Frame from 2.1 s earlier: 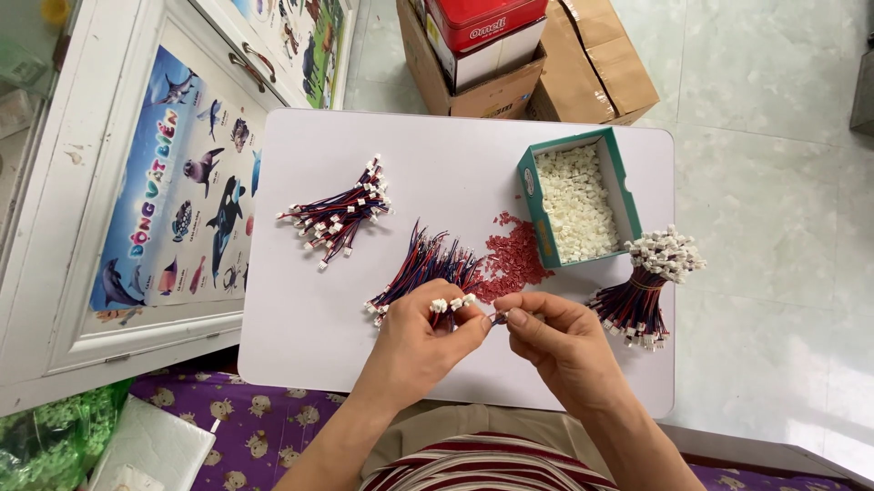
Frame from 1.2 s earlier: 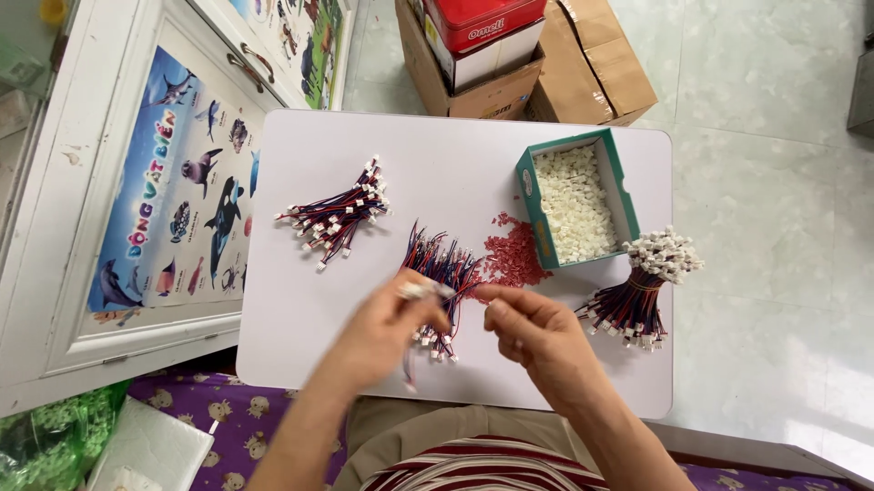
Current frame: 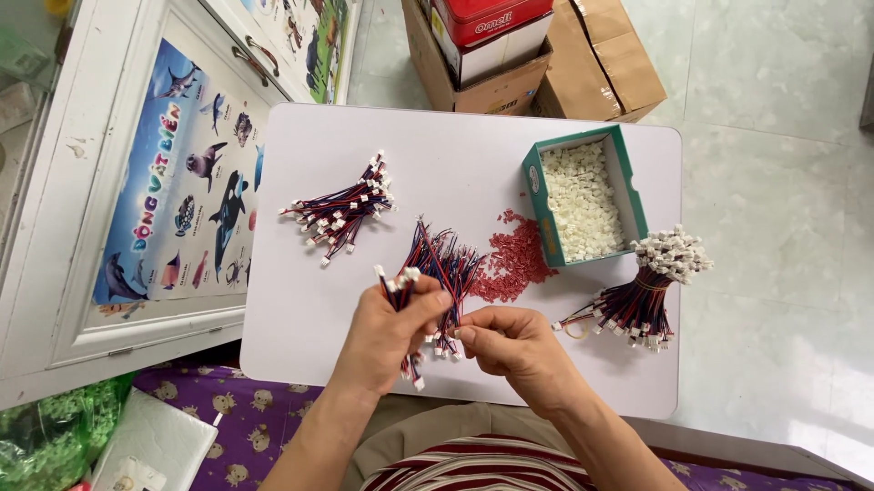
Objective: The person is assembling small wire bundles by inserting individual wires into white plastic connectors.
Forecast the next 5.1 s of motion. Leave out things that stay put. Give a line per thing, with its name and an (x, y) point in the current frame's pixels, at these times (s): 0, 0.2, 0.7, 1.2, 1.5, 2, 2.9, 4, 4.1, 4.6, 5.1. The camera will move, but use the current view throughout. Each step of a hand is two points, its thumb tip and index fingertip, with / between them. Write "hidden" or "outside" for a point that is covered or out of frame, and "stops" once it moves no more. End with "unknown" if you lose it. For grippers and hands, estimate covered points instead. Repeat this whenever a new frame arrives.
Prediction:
small bunch of wires with white connectors: (402, 300) (384, 275) (429, 313) (431, 310) (433, 308) (440, 316) (446, 312) (456, 326) (447, 315) (442, 307) (378, 284)
red and blue wire lead: (455, 311) (439, 326) (468, 332) (457, 351) (455, 347) (459, 357) (470, 343) (483, 319) (479, 332) (471, 354) hidden
left hand: (442, 296)/(440, 297) (424, 266)/(424, 278) (475, 313)/(482, 322) (474, 316)/(478, 329) (477, 319)/(472, 334) (480, 333)/(479, 347) (480, 329)/(470, 346) (483, 325)/(481, 309) (482, 314)/(467, 319) (485, 319)/(473, 332) (404, 292)/(386, 289)
right hand: (467, 333)/(456, 335) (452, 363)/(447, 364) (506, 294)/(492, 298) (503, 299)/(486, 293) (514, 301)/(499, 289) (515, 316)/(499, 306) (511, 304)/(486, 312) (515, 298)/(492, 297) (518, 297)/(494, 298) (511, 303)/(489, 307) (536, 287)/(509, 286)

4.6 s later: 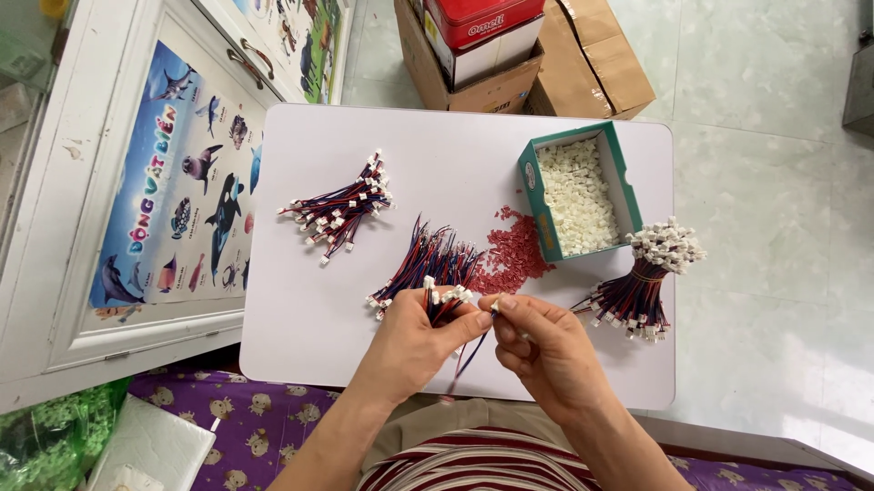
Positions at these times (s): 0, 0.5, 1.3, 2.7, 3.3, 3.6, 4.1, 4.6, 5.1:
small bunch of wires with white connectors: (442, 306) (378, 284) (369, 311) (419, 312) (417, 305) (431, 312) (418, 308) (436, 315) (434, 313)
red and blue wire lead: hidden hidden (421, 328) (455, 357) (458, 354) (465, 357) (441, 362) (455, 364) (452, 367)
left hand: (485, 316)/(473, 330) (404, 291)/(386, 288) (405, 315)/(409, 319) (470, 317)/(473, 317) (468, 310)/(456, 287) (477, 317)/(466, 289) (465, 311)/(466, 323) (473, 327)/(472, 342) (475, 332)/(473, 343)
right hand: (511, 301)/(488, 306) (535, 285)/(508, 284) (443, 328)/(430, 344) (493, 301)/(479, 301) (489, 307)/(476, 301) (495, 303)/(483, 308) (497, 309)/(475, 302) (509, 306)/(495, 310) (510, 315)/(495, 309)

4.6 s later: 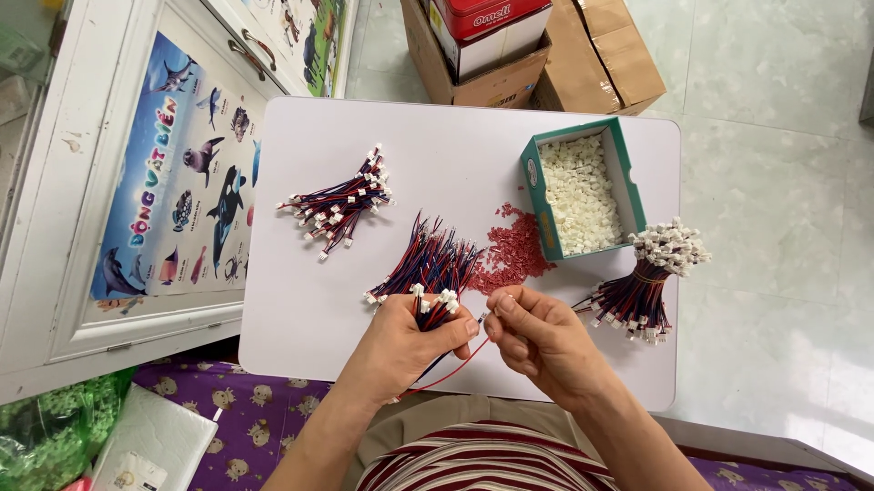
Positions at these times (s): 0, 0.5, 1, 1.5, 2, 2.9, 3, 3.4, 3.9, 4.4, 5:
small bunch of wires with white connectors: (433, 311) (431, 309) (432, 309) (433, 310) (449, 339) (436, 309) (437, 307) (436, 306) (399, 290) (425, 317) (406, 294)
red and blue wire lead: (452, 360) (449, 364) (446, 367) (443, 370) (479, 325) (453, 360) (456, 361) (451, 361) (392, 354) hidden hidden
red and blue wire lead: hidden hidden hidden hidden hidden hidden hidden hidden (465, 307) (473, 312) (453, 331)
left hand: (471, 324)/(469, 339) (472, 328)/(470, 339) (474, 333)/(464, 350) (473, 333)/(461, 352) (469, 340)/(472, 320) (468, 328)/(462, 338) (472, 327)/(463, 338) (473, 326)/(462, 339) (431, 283)/(430, 303) (471, 328)/(469, 331) (456, 289)/(464, 292)
right hand: (507, 302)/(493, 306) (508, 311)/(494, 305) (503, 320)/(488, 316) (491, 328)/(480, 322) (500, 312)/(489, 309) (501, 318)/(487, 314) (499, 315)/(486, 311) (497, 315)/(486, 314) (467, 340)/(479, 330) (480, 342)/(473, 351) (472, 348)/(464, 350)

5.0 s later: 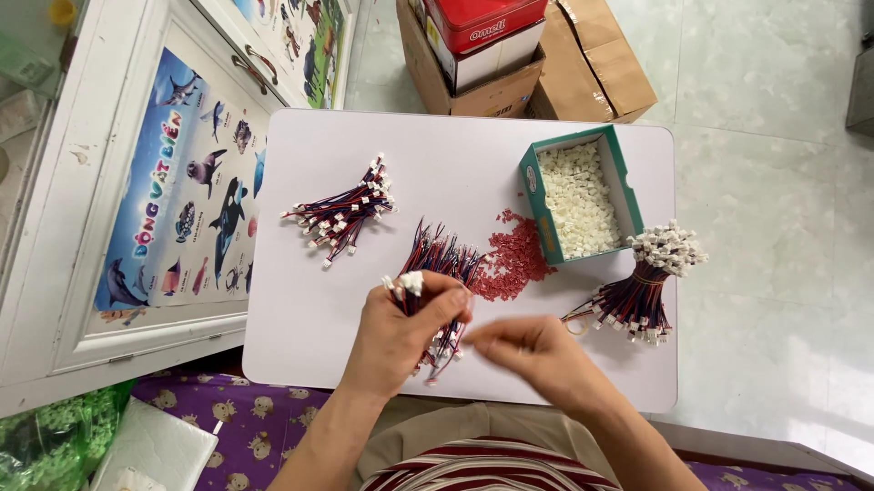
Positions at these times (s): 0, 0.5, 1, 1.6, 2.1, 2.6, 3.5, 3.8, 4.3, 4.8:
small bunch of wires with white connectors: (408, 299) (432, 314) (426, 312) (439, 314) (442, 315) (442, 312) (449, 313) (444, 307) (450, 308) (455, 324)
red and blue wire lead: (455, 334) (460, 358) (456, 341) (466, 346) (472, 346) (478, 339) (488, 333) (467, 352) (474, 349) (484, 318)
white plastic connector: hidden hidden (505, 297) (499, 317) (499, 316) (496, 319) (498, 317) (496, 318) (493, 314) (501, 307)
left hand: (457, 293)/(465, 296) (482, 312)/(488, 319) (466, 320)/(465, 335) (477, 327)/(474, 338) (475, 330)/(474, 343) (475, 326)/(468, 339) (476, 327)/(465, 340) (477, 329)/(475, 344) (482, 323)/(478, 333) (497, 330)/(483, 307)
right hand: (474, 352)/(466, 354) (498, 300)/(485, 301) (515, 306)/(497, 291) (512, 313)/(498, 308) (515, 313)/(496, 305) (512, 319)/(495, 309) (512, 317)/(499, 306) (510, 318)/(498, 307) (504, 316)/(492, 306) (512, 307)/(497, 299)

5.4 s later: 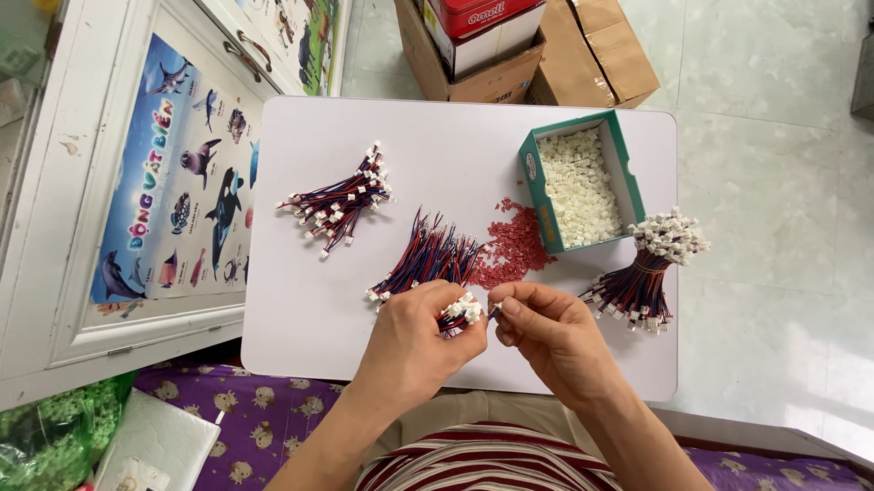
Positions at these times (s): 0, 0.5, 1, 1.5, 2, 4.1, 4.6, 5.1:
small bunch of wires with white connectors: (457, 316) (437, 300) (409, 302) (415, 292) (399, 283) (406, 278) (420, 284) (427, 294)
red and blue wire lead: (489, 315) (450, 335) hidden hidden hidden hidden hidden hidden
red and blue wire lead: hidden hidden hidden hidden (434, 310) (418, 335) (428, 342) (436, 348)
white plastic connector: (497, 307) (479, 304) hidden hidden hidden hidden hidden hidden
left hand: (481, 321)/(463, 316) (469, 307)/(464, 318) (423, 315)/(401, 310) (422, 301)/(411, 304) (429, 295)/(422, 302) (436, 290)/(434, 303) (450, 297)/(444, 307) (457, 300)/(452, 311)
right hand: (513, 305)/(496, 296) (494, 303)/(478, 294) (463, 332)/(467, 340) (445, 333)/(441, 342) (439, 330)/(434, 340) unknown

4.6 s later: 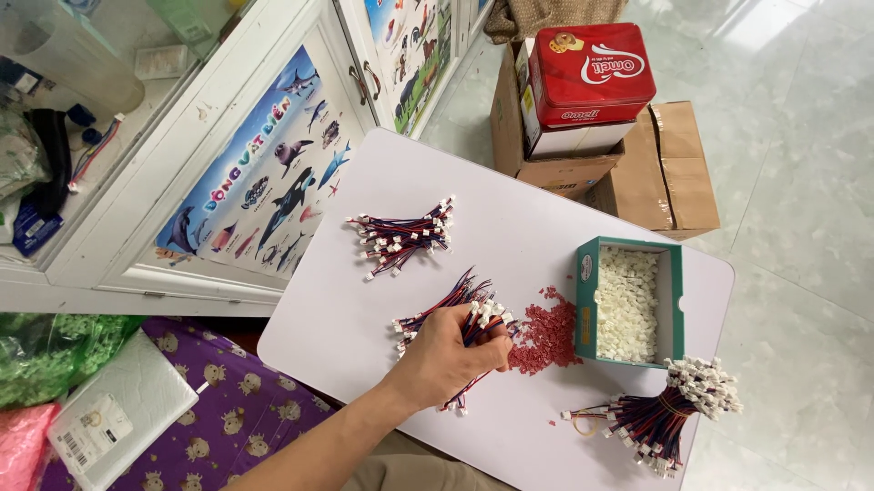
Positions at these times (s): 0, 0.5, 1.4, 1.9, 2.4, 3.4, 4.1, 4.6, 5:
small bunch of wires with white connectors: (481, 323) (486, 335) (508, 365) (514, 373) (501, 353) (494, 345) (505, 345) stops
red and blue wire lead: (472, 381) (479, 390) (532, 380) (538, 367) (503, 406) (484, 394) (488, 399) stops
left hand: (507, 346)/(497, 353) (514, 352)/(504, 359) (524, 377)/(517, 359) (522, 381)/(521, 351) (524, 377)/(523, 389) (520, 365)/(517, 370) (537, 375)/(533, 383) (533, 378)/(527, 386) (532, 377)/(524, 383)

